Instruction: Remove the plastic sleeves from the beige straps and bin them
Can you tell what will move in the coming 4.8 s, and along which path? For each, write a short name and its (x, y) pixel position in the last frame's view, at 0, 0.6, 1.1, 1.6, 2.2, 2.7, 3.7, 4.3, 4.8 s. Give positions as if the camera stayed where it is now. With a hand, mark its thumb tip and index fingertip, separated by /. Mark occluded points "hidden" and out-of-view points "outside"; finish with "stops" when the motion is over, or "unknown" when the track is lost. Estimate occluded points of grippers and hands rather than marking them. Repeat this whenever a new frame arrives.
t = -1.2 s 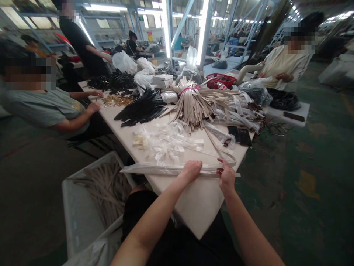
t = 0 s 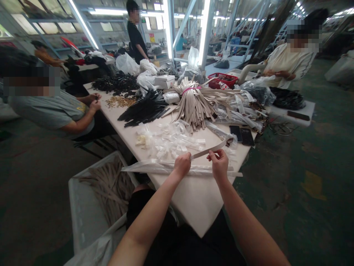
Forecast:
beige strap: (202, 153) (186, 163) (188, 164) (180, 163) (178, 163) (183, 167) hidden hidden hidden
left hand: (189, 159)/(192, 159) (201, 163)/(202, 163) (206, 165)/(207, 165) (207, 166)/(208, 166) (197, 163)/(199, 161) (178, 163)/(180, 163) (202, 176)/(197, 170) (196, 171)/(197, 170) (197, 180)/(197, 172)
right hand: (211, 151)/(212, 153) (225, 158)/(224, 161) (222, 160)/(219, 162) (220, 161)/(214, 162) (222, 164)/(223, 164) (226, 166)/(227, 165) (213, 170)/(213, 168) (200, 181)/(201, 178) (214, 177)/(214, 178)

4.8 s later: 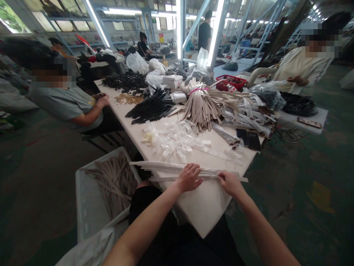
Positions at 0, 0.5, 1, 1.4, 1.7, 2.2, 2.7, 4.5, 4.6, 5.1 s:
bundle of sleeved beige straps: (187, 172) (188, 174) (188, 169) (189, 168) (190, 168) (193, 170) (195, 175) hidden hidden hidden
left hand: (202, 180)/(202, 172) (165, 182)/(170, 177) (156, 166)/(161, 163) (157, 167)/(161, 164) (159, 167)/(162, 164) (171, 175)/(174, 162) (171, 172)/(174, 169) unknown
right hand: (219, 178)/(218, 180) (228, 181)/(226, 182) (226, 174)/(224, 172) (221, 173)/(221, 171) (225, 172)/(225, 171) (231, 176)/(229, 171) (221, 181)/(219, 178) (196, 163)/(196, 155) (197, 162)/(197, 154) (207, 155)/(208, 149)

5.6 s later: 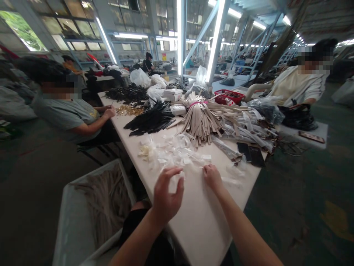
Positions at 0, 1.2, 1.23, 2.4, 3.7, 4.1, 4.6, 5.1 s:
beige strap: hidden hidden hidden (196, 126) (218, 162) (223, 167) (221, 172) (219, 171)
clear plastic sleeve: (194, 160) (174, 162) (175, 162) (171, 159) (170, 172) (176, 177) (171, 173) (169, 173)
right hand: (205, 170)/(204, 171) (204, 178)/(205, 181) (202, 177)/(203, 181) (188, 132)/(190, 132) (196, 182)/(194, 176) (196, 181)/(193, 181) (192, 183)/(193, 188) (190, 183)/(192, 189)

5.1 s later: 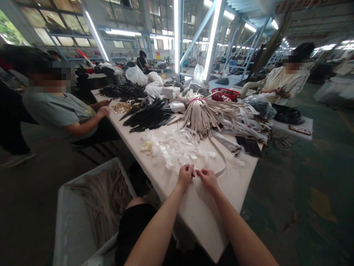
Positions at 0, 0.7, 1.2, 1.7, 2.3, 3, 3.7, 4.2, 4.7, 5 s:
beige strap: (224, 158) (227, 160) (227, 160) (217, 164) (214, 170) (215, 171) (217, 171) (214, 177) (211, 177) (210, 176)
clear plastic sleeve: (176, 163) (180, 163) (179, 164) (175, 159) (173, 156) (174, 156) (179, 154) (183, 153) (185, 156) (186, 154)
left hand: (194, 165)/(194, 172) (201, 171)/(199, 173) (198, 170)/(197, 172) (188, 163)/(188, 167) (183, 160)/(184, 163) (184, 160)/(184, 163) (196, 164)/(195, 169) (203, 170)/(201, 176) (209, 172)/(205, 178) (210, 169)/(206, 175)
right hand: (197, 171)/(198, 177) (201, 168)/(200, 176) (198, 172)/(198, 177) (203, 174)/(199, 171) (202, 180)/(198, 183) (201, 181)/(198, 184) (203, 178)/(201, 182) (206, 180)/(204, 183) (209, 179)/(205, 182) (210, 178)/(207, 180)

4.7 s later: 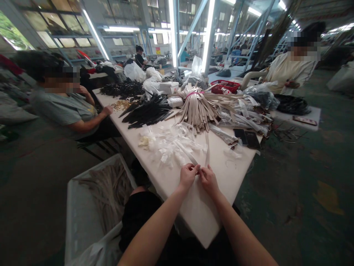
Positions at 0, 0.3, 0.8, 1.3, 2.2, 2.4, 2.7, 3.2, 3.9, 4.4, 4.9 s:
beige strap: (202, 169) (200, 168) (200, 162) (198, 159) (195, 154) (192, 150) (188, 149) (183, 149) (182, 148) (180, 150) (188, 154)
clear plastic sleeve: (176, 149) (176, 147) (178, 147) (179, 147) (180, 148) (180, 144) (179, 144) (180, 148) (180, 148) (180, 150) (188, 154)
left hand: (199, 164)/(196, 170) (200, 161)/(196, 167) (203, 162)/(200, 166) (206, 163)/(202, 168) (208, 162)/(203, 167) (206, 159)/(202, 165) (201, 155)/(201, 160) (203, 160)/(208, 166) (200, 158)/(205, 161) (202, 162)/(207, 164) (189, 151)/(192, 150)
right hand: (200, 171)/(197, 174) (201, 170)/(198, 172) (203, 169)/(200, 172) (204, 169)/(200, 172) (206, 169)/(201, 170) (206, 169)/(202, 173) (205, 170)/(202, 176) (204, 170)/(202, 175) (205, 170)/(202, 175) (205, 170)/(202, 172) (218, 175)/(218, 181)

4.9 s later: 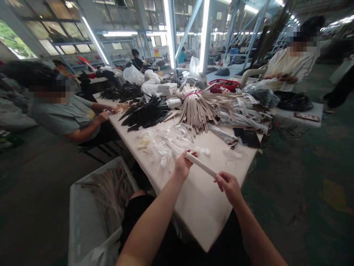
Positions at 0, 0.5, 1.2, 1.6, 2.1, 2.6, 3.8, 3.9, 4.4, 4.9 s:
beige strap: (187, 155) (204, 163) (193, 177) stops
clear plastic sleeve: (187, 155) (204, 163) (193, 177) stops
clear plastic sleeve: hidden hidden (200, 151) (189, 160) (182, 163) (173, 161) (178, 162) (177, 163) stops
beige strap: hidden hidden hidden hidden hidden hidden (192, 129) (191, 129) (193, 131) (190, 147)
left hand: (187, 153)/(191, 152) (163, 149)/(165, 146) (166, 173)/(162, 165) (193, 178)/(193, 174) (174, 154)/(177, 153) (143, 142)/(144, 141) (189, 162)/(189, 162) (188, 162)/(189, 162) (188, 162)/(188, 162) (186, 163)/(188, 166)
right hand: (217, 177)/(217, 183) (268, 182)/(269, 187) (213, 157)/(213, 152) (199, 161)/(200, 162) (198, 179)/(198, 180) (212, 176)/(214, 181) (195, 136)/(197, 139) (192, 137)/(195, 138) (196, 142)/(198, 140) (197, 172)/(197, 173)

